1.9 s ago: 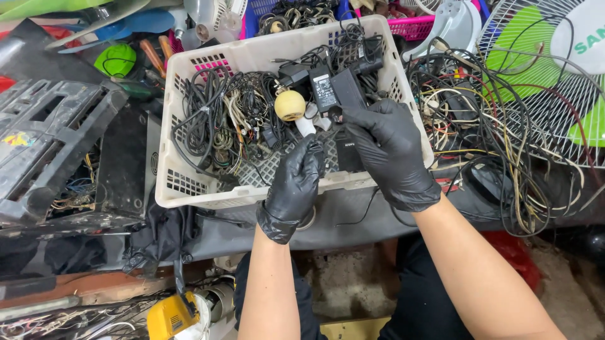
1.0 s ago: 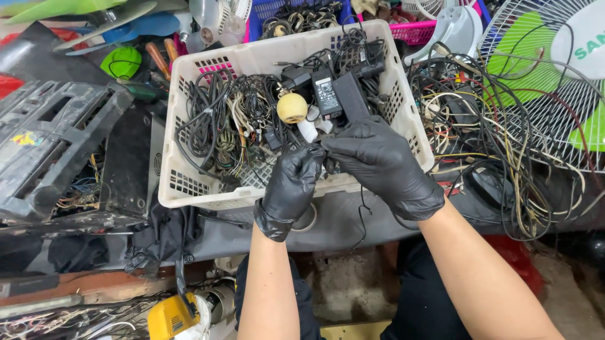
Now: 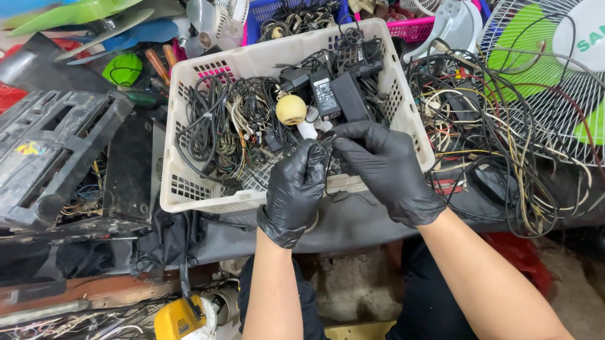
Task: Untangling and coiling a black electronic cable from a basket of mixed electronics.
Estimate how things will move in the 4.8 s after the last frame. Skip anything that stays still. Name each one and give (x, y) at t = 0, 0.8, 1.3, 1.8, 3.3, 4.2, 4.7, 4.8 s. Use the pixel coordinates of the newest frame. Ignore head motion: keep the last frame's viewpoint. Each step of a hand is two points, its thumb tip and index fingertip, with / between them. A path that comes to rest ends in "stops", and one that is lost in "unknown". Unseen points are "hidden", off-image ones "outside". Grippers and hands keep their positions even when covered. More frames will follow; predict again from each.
thin black cable: (323, 149) (330, 144) (328, 139) (281, 169) (285, 160) (342, 142) (330, 135) (330, 135)
left hand: (320, 156)/(326, 160) (320, 147)/(325, 155) (326, 141)/(332, 148) (259, 133)/(263, 146) (272, 153)/(248, 140) (348, 156)/(342, 142) (327, 147)/(325, 129) (326, 151)/(323, 134)
right hand: (335, 138)/(332, 137) (338, 133)/(336, 137) (334, 128)/(334, 131) (292, 194)/(301, 185) (352, 133)/(348, 153) (358, 127)/(353, 142) (350, 126)/(350, 122) (349, 126)/(348, 119)

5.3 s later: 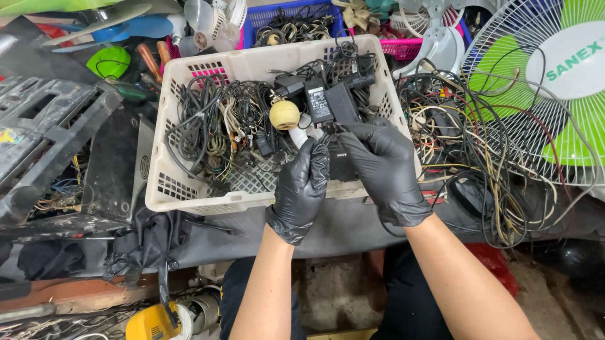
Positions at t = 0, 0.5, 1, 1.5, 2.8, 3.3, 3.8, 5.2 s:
thin black cable: (326, 140) (327, 144) (324, 145) (323, 153) (333, 153) (337, 155) (338, 153) (347, 165)
left hand: (322, 143)/(321, 134) (315, 147)/(318, 136) (314, 150)/(314, 135) (330, 155)/(339, 150) (339, 159)/(347, 155) (331, 164)/(335, 157) (328, 158)/(335, 146) (346, 169)/(348, 160)
right hand: (343, 130)/(342, 130) (331, 147)/(334, 161) (327, 146)/(331, 156) (329, 151)/(322, 134) (338, 134)/(352, 159) (353, 121)/(358, 158) (355, 125)/(359, 157) (354, 127)/(357, 154)

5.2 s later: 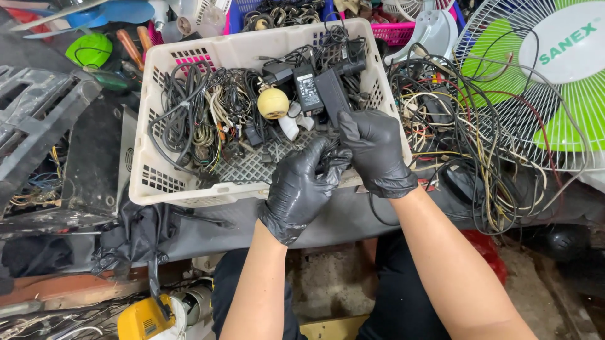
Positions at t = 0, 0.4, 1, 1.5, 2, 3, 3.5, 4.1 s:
thin black cable: (336, 154) (333, 147) (328, 143) (301, 127) (272, 113) (293, 129) (308, 115) (260, 109)
thin roll of tape: hidden hidden hidden (281, 212) (281, 212) (350, 205) (319, 160) (307, 153)
left hand: (335, 158)/(337, 149) (330, 160)/(333, 153) (326, 138)/(331, 141) (288, 132)/(297, 130) (257, 126)/(263, 114) (282, 140)/(288, 129) (288, 126)/(301, 129) (255, 120)/(277, 134)
right hand: (342, 114)/(346, 142) (343, 112)/(345, 144) (345, 114)/(347, 147) (338, 109)/(327, 106) (283, 240)/(283, 233) (370, 225)/(364, 225) (336, 168)/(329, 161) (306, 162)/(302, 170)

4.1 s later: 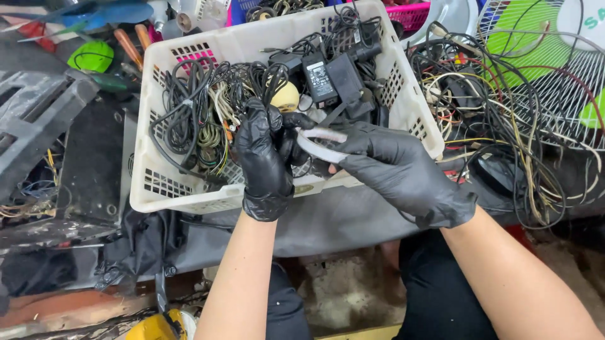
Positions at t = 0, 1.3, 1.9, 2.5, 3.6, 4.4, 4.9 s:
thin black cable: (268, 96) (285, 106) (259, 98) (291, 117) (276, 104) (281, 110) (283, 107)
thin roll of tape: (323, 144) (312, 153) (302, 152) (317, 146) (303, 160) (309, 154) (308, 158)
left hand: (262, 109)/(288, 124) (266, 112)/(285, 131) (258, 120)/(270, 129) (268, 135)/(287, 145) (266, 121)/(276, 136) (268, 122)/(279, 147) (277, 122)/(285, 142)
right hand: (327, 149)/(323, 159) (327, 170)/(340, 171) (335, 164)/(329, 155) (338, 166)/(334, 158) (339, 173)/(331, 170) (330, 163)/(323, 165) (332, 174)/(334, 180)

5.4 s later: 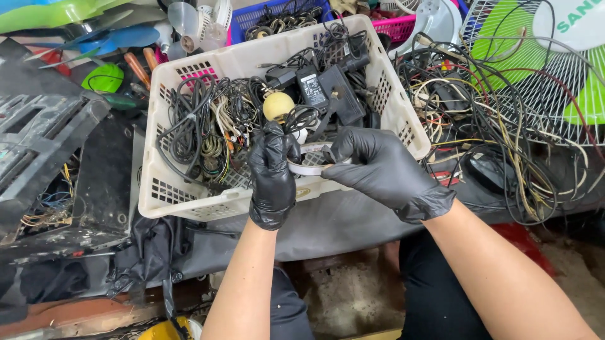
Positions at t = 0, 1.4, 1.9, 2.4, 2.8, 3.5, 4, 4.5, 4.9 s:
thin black cable: (296, 121) (303, 126) (274, 120) (294, 125) (279, 119) (290, 123) (294, 126) (288, 124) (282, 117)
thin roll of tape: (313, 159) (318, 162) (303, 162) (313, 168) (303, 170) (310, 154) (312, 159) (305, 162) (302, 165)
left hand: (280, 132)/(289, 148) (283, 140)/(297, 152) (261, 136)/(270, 142) (277, 136)/(285, 144) (271, 135)/(280, 144) (270, 132)/(282, 147) (281, 132)/(291, 140) (275, 131)/(278, 156) (273, 130)/(277, 152)
right hand: (321, 166)/(339, 168) (322, 163)/(325, 165) (331, 164)/(329, 166) (323, 178)/(334, 176) (326, 178)/(316, 172) (313, 176)/(321, 184) (310, 172)/(308, 183) (314, 170)/(316, 179) (319, 171)/(312, 184)

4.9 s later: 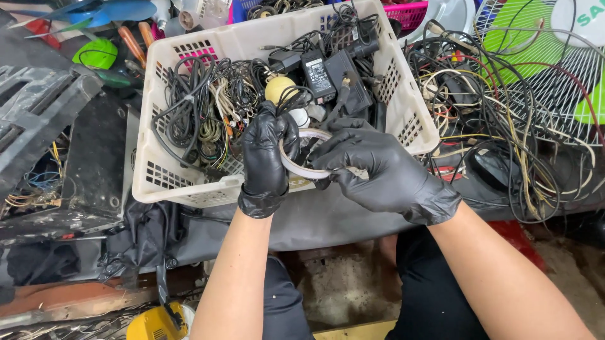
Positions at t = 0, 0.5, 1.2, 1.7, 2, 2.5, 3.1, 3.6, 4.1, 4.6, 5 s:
thin black cable: (288, 102) (282, 101) (280, 99) (264, 111) (261, 94) (275, 98) (296, 106) (303, 103) (296, 99) (304, 106) (253, 95)
thin roll of tape: (308, 154) (302, 153) (305, 149) (299, 148) (299, 151) (305, 157) (315, 158) (318, 161) (310, 159) (313, 168) (312, 149)
left hand: (278, 116)/(282, 139) (272, 108)/(283, 133) (276, 111)/(288, 116) (249, 124)/(263, 150) (246, 115)/(268, 126) (260, 123)/(266, 108) (272, 120)/(288, 127) (277, 120)/(294, 124) (271, 112)/(292, 129) (292, 134)/(276, 120) (245, 112)/(259, 103)
right hand: (328, 161)/(320, 174) (324, 156)/(324, 158) (327, 157)/(331, 164) (313, 161)/(315, 161) (334, 157)/(323, 139) (323, 177)/(336, 155) (320, 179)/(334, 151) (322, 181)/(334, 172) (331, 175)/(333, 170) (312, 187)/(314, 180) (331, 168)/(322, 168)

